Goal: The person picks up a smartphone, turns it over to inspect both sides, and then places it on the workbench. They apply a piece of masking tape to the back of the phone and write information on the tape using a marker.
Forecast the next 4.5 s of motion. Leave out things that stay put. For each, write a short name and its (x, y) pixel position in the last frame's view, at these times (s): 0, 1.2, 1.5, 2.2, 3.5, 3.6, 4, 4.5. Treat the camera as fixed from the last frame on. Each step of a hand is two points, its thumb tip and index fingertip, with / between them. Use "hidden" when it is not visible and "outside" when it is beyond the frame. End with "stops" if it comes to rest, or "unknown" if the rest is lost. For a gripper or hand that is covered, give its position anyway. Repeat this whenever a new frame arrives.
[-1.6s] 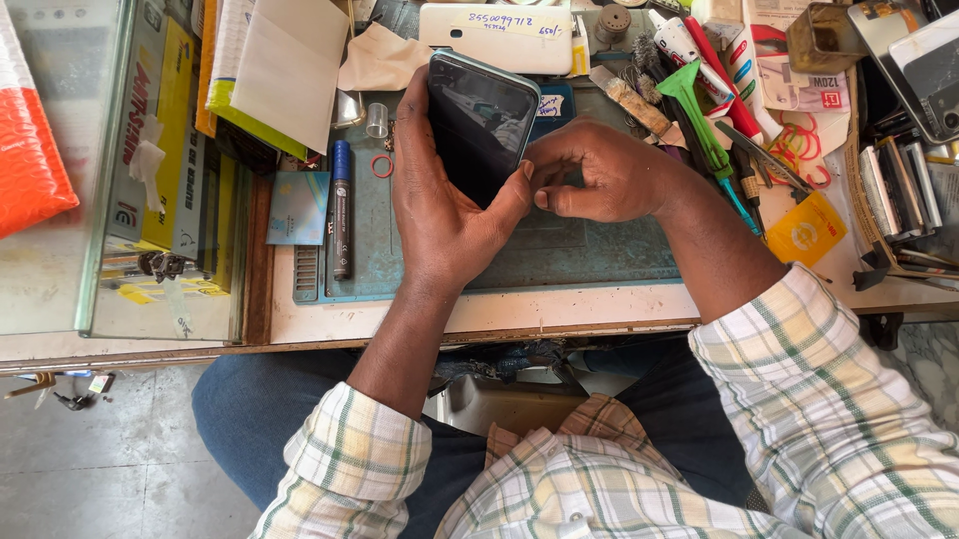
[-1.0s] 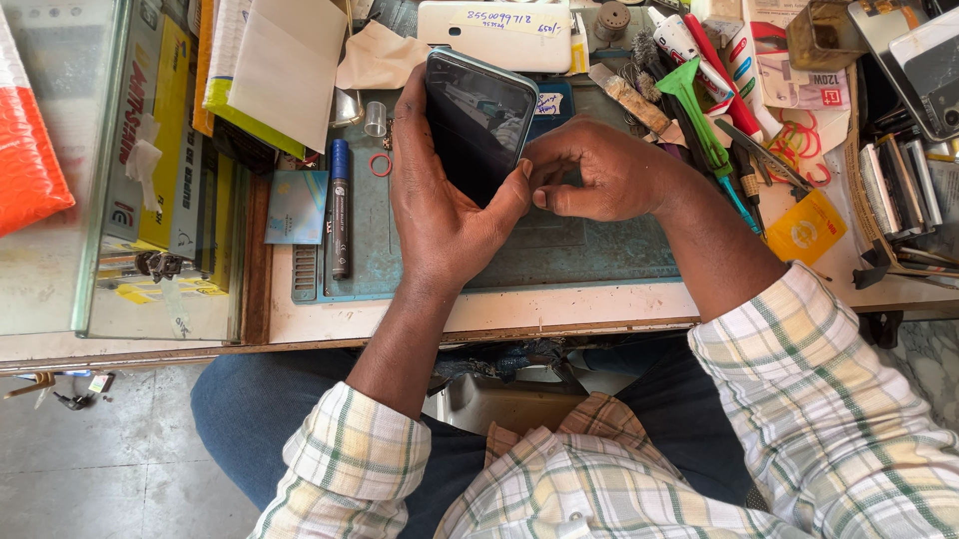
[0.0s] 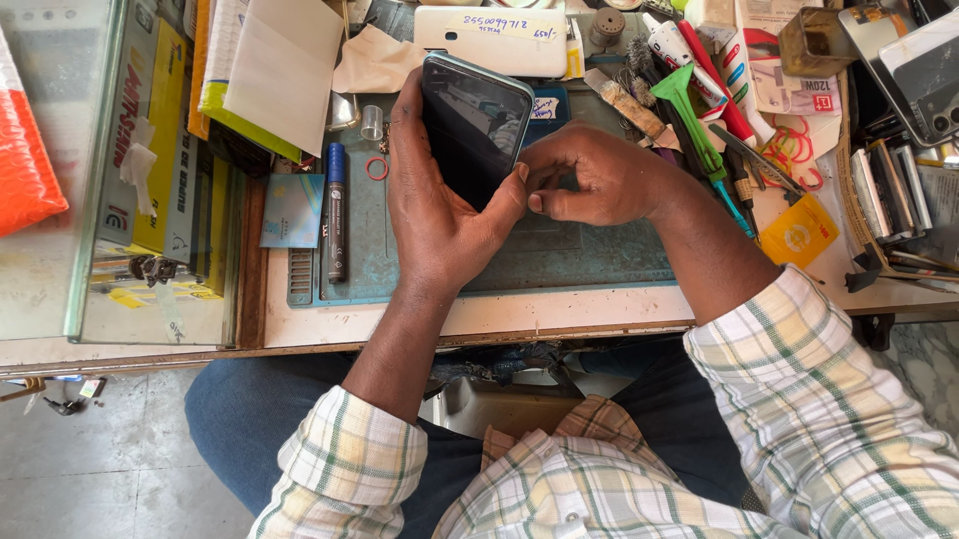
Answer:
teal smartphone with black screen: (474, 130) (469, 129) (437, 136) (22, 55) hidden hidden hidden hidden
left hand: (512, 173)/(413, 81) (527, 168)/(415, 71) (485, 149)/(388, 77) (57, 98)/(39, 49) (159, 117)/(142, 131) (190, 128)/(149, 133) (506, 163)/(489, 119) (470, 146)/(462, 111)
right hand: (540, 205)/(520, 204) (532, 213)/(518, 202) (530, 209)/(493, 181) (524, 219)/(488, 187) (522, 213)/(495, 188) (530, 196)/(508, 176) (624, 63)/(625, 55) (624, 97)/(629, 89)

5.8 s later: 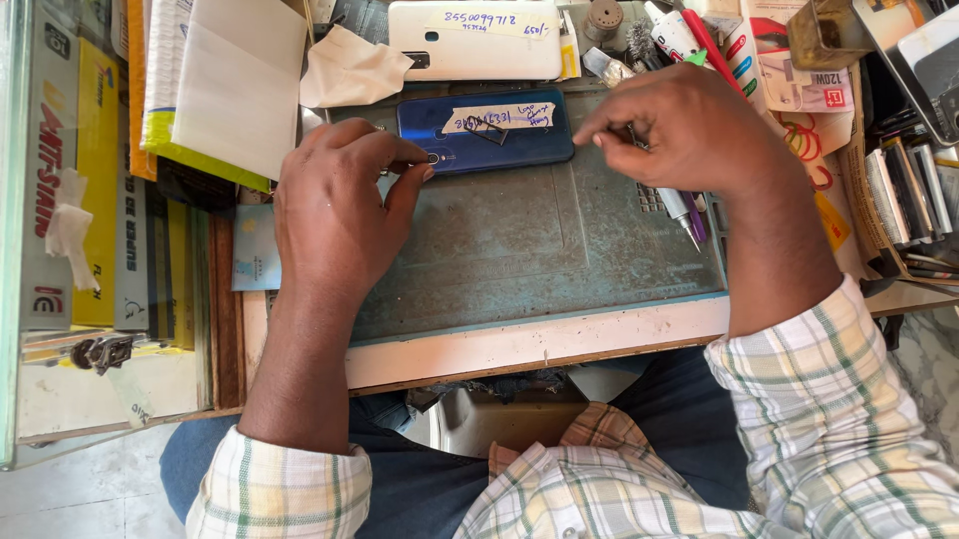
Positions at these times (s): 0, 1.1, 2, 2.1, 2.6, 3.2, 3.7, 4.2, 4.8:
left hand: (416, 169)/(407, 163) (430, 160)/(417, 166) (436, 155)/(425, 161) (433, 156)/(422, 160) (404, 150)/(389, 154) (460, 193)/(440, 186) (504, 246)/(490, 235) (405, 161)/(394, 165) (381, 164)/(370, 166)
right hand: (597, 145)/(585, 137) (647, 192)/(626, 190) (670, 238)/(631, 220) (659, 273)/(624, 259) (708, 250)/(690, 218) (671, 231)/(671, 207) (622, 221)/(621, 209) (581, 313)/(564, 287) (556, 327)/(568, 314)

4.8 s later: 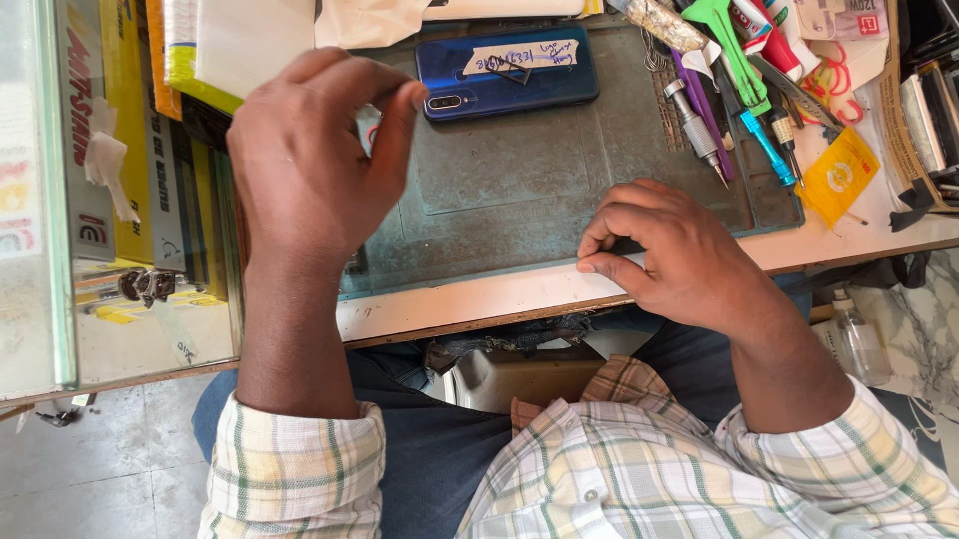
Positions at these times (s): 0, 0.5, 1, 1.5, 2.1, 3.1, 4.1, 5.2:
blue-purple smartphone with tape label: (506, 72) (506, 72) (506, 72) (506, 72) (515, 63) (535, 124) stops
marker with blue cap: (357, 262) (357, 262) (357, 262) (357, 262) (357, 262) (357, 262) (334, 182) (424, 161)
left hand: (406, 92)/(395, 96) (428, 100)/(411, 95) (441, 114)/(423, 83) (446, 129)/(416, 57) (456, 135)/(426, 70) (544, 205)/(522, 143) (343, 171)/(307, 159) (436, 164)/(419, 135)
right hand: (583, 269)/(596, 254) (609, 346)/(612, 326) (572, 35)/outside (573, 69)/(573, 21) (564, 123)/(557, 24) (592, 179)/(545, 90) (603, 171)/(543, 72) (592, 161)/(527, 67)

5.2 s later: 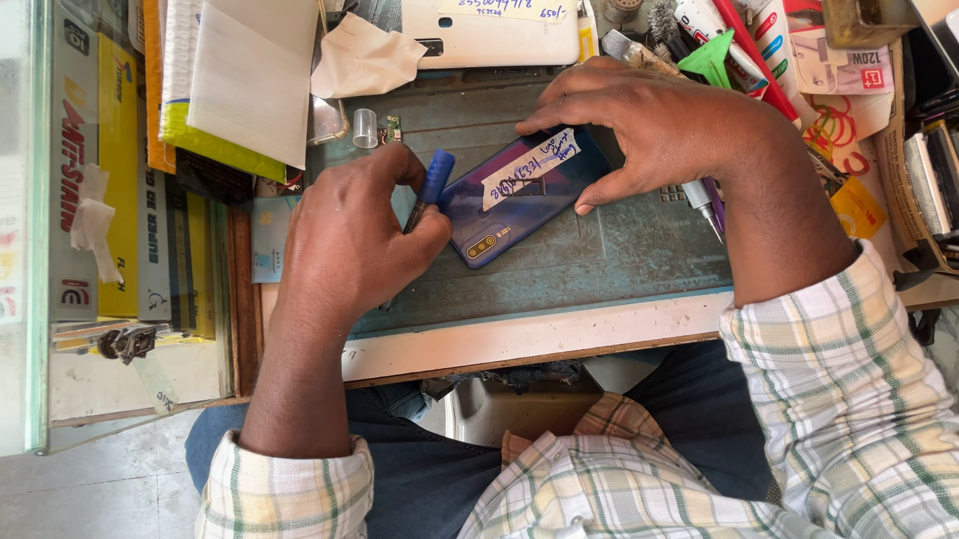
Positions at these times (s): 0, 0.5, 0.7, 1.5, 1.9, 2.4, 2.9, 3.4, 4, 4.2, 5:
blue-purple smartphone with tape label: (524, 195) (521, 199) (519, 198) (515, 194) (518, 194) (518, 162) (548, 162) stops
marker with blue cap: (417, 222) (428, 221) (413, 221) (382, 219) (382, 215) (380, 212) (390, 201) (345, 293) stops
roll of masking tape: hidden hidden hidden hidden hidden hidden hidden hidden (542, 141) (514, 167) (465, 114)
left hand: (430, 219)/(416, 188) (440, 233)/(427, 201) (425, 222)/(416, 199) (394, 218)/(380, 194) (391, 215)/(376, 186) (409, 207)/(376, 178) (441, 170)/(409, 163) (461, 158)/(420, 120) (505, 189)/(501, 172) (512, 203)/(505, 180) (522, 189)/(505, 140)
right hand: (588, 213)/(525, 122) (582, 209)/(523, 111) (582, 214)/(523, 111) (567, 137)/(547, 111) (576, 217)/(517, 131) (569, 173)/(541, 91) outside (520, 41)/(527, 55) (610, 93)/(561, 79) (564, 195)/(541, 108) (543, 152)/(577, 110)

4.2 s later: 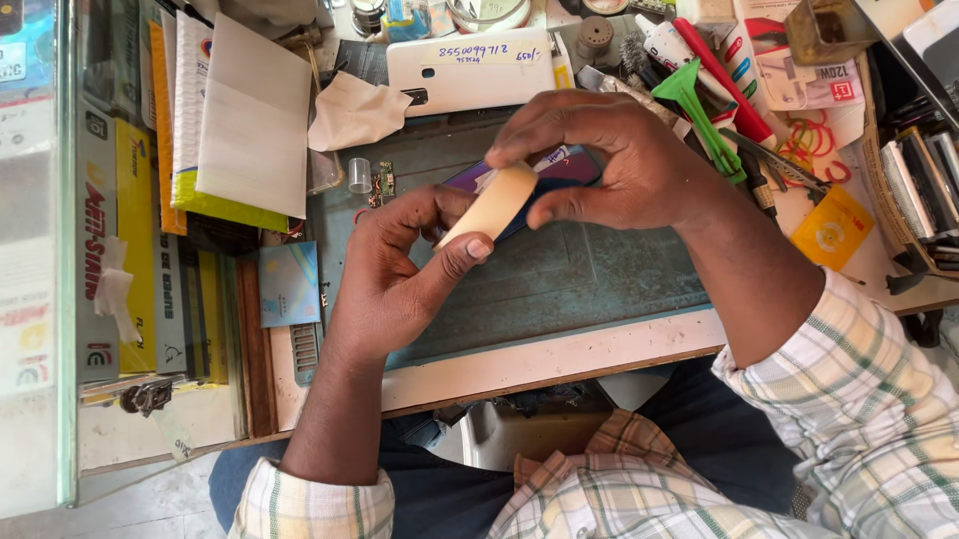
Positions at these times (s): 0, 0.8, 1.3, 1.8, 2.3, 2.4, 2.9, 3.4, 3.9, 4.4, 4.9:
blue-purple smartphone with tape label: (539, 177) (539, 177) (539, 177) (539, 177) (539, 177) (539, 177) (539, 177) (539, 177) (539, 177) (539, 177) (520, 200)
roll of masking tape: (489, 213) (440, 171) (430, 171) (420, 167) (398, 158) (393, 156) (391, 156) (381, 190) (403, 258) (361, 219) (360, 233)
small black SIM tray: (506, 197) (506, 197) (506, 197) (506, 197) (506, 197) (506, 197) (501, 183) (486, 170) (505, 142) (540, 104) (546, 95)
left hand: (490, 245)/(483, 224) (499, 231)/(479, 190) (497, 225)/(482, 191) (482, 217)/(464, 181) (456, 205)/(435, 172) (454, 205)/(431, 168) (448, 203)/(424, 166) (440, 216)/(448, 167) (429, 219)/(433, 199) (428, 231)/(400, 181) (502, 265)/(463, 168)
right hand: (536, 234)/(506, 160) (513, 197)/(538, 160) (512, 184)/(533, 172) (496, 181)/(493, 148) (526, 204)/(530, 186) (526, 201)/(533, 184) (508, 183)/(511, 162) (509, 165)/(511, 151) (517, 139)/(525, 128) (562, 95)/(563, 91) (566, 90)/(566, 83)

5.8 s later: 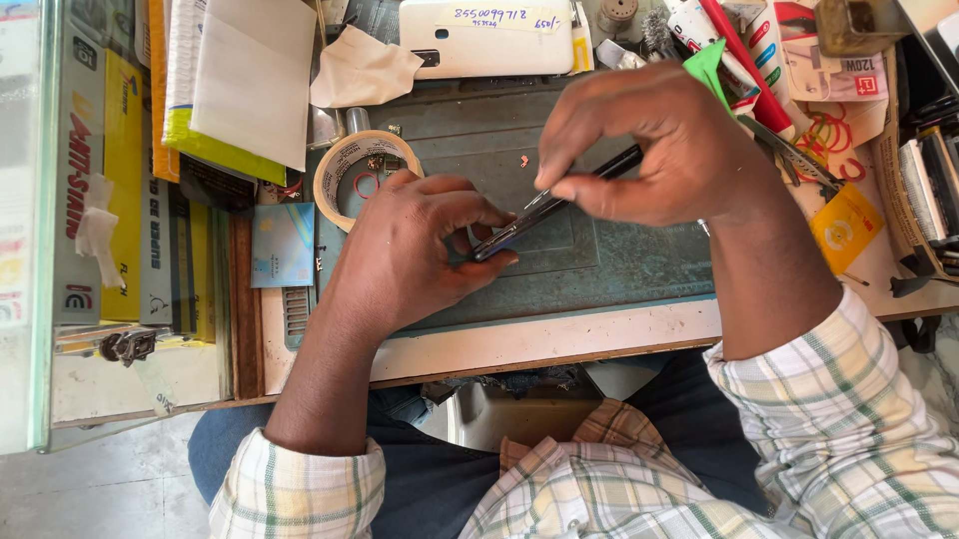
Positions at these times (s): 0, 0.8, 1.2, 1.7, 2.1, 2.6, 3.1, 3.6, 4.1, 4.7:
blue-purple smartphone with tape label: (557, 204) (536, 223) (546, 222) (537, 209) (541, 212) (515, 220) (502, 233) (507, 231) (537, 194) (526, 190)
small black SIM tray: (538, 201) (506, 237) (519, 239) (512, 214) (508, 216) (491, 216) hidden hidden hidden hidden
left hand: (506, 265)/(502, 231) (509, 275)/(501, 231) (517, 295)/(529, 197) (510, 264)/(465, 232) (514, 272)/(472, 253) (512, 269)/(471, 245) (510, 265)/(466, 241) (510, 264)/(466, 240) (498, 238)/(462, 210) (440, 197)/(410, 158)
right hand: (567, 195)/(561, 180) (535, 239)/(535, 217) (545, 234)/(542, 215) (538, 209)/(538, 190) (535, 211)/(536, 188) (513, 212)/(516, 194) (505, 231)/(490, 211) (512, 229)/(491, 218) (563, 218)/(522, 161) (547, 162)/(527, 136)

